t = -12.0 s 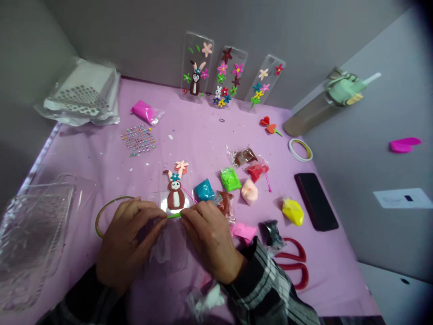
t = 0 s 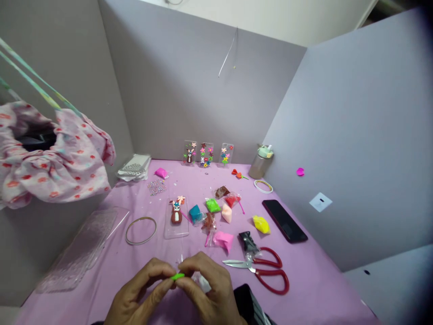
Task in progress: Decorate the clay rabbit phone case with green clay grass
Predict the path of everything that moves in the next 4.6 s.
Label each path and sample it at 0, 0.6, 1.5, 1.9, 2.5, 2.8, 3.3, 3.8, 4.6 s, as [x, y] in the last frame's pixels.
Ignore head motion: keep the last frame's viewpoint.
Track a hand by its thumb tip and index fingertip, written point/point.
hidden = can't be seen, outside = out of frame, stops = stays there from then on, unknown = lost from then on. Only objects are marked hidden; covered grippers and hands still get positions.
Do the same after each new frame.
left hand: [169, 279]/[173, 277] [169, 279]/[171, 277] [169, 280]/[171, 279] [172, 281]/[171, 283] [172, 276]/[172, 289] [170, 276]/[169, 287] [168, 282]/[168, 278] [170, 281]/[170, 281] [168, 279]/[169, 282]

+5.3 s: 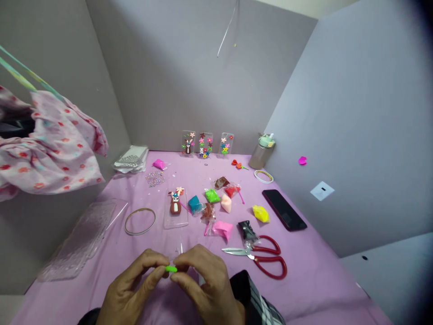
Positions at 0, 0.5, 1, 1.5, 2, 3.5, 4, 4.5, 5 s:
small green clay strip: [171, 269] [172, 272] [166, 274] [170, 272] [161, 266] [165, 261] [168, 270] [170, 264] [172, 267]
left hand: [165, 267]/[166, 268] [167, 268]/[169, 274] [165, 266]/[166, 280] [169, 273]/[175, 269] [163, 267]/[164, 269] [165, 265]/[163, 259] [164, 264]/[160, 277] [167, 268]/[167, 264] [168, 266]/[167, 275]
right hand: [171, 277]/[170, 270] [172, 276]/[167, 271] [168, 285]/[165, 268] [175, 277]/[171, 271] [185, 262]/[179, 270] [186, 252]/[181, 262] [166, 282]/[170, 258] [175, 265]/[171, 264] [175, 265]/[171, 270]

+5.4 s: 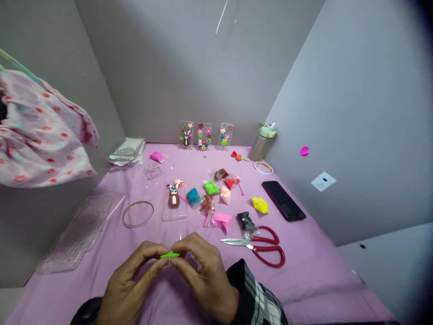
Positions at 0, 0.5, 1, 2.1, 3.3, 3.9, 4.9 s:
small green clay strip: [170, 255] [172, 258] [168, 257] [164, 255] [165, 254] [161, 252] [166, 251]
left hand: [166, 258]/[166, 256] [168, 259]/[167, 270] [166, 260]/[166, 260] [165, 256]/[164, 257] [163, 255]/[167, 251] stops
right hand: [172, 259]/[168, 255] [172, 259]/[169, 262] [174, 256]/[171, 259] [183, 250]/[176, 254] [183, 249]/[177, 256] [181, 249]/[176, 258] [172, 263]/[172, 249]

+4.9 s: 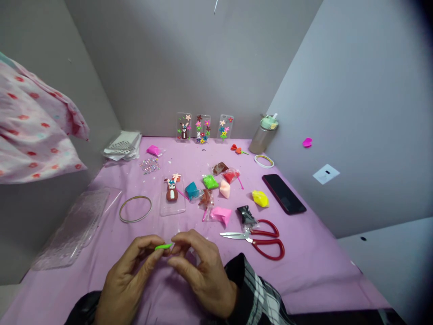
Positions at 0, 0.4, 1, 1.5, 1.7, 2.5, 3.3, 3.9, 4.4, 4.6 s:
small green clay strip: [163, 246] [168, 250] [168, 250] [167, 250] [168, 248] [157, 238] [171, 200] stops
left hand: [161, 251]/[162, 246] [165, 253]/[165, 249] [164, 253]/[164, 248] [164, 253]/[165, 252] [166, 254]/[166, 249] [156, 242]/[154, 239] [170, 202]/[170, 203] stops
right hand: [169, 259]/[168, 245] [166, 260]/[165, 250] [174, 252]/[168, 251] [173, 252]/[168, 253] [175, 250]/[169, 250] [180, 244]/[174, 241] [178, 228]/[175, 232] [181, 220]/[179, 220] [174, 221]/[173, 211] [174, 222]/[173, 212]

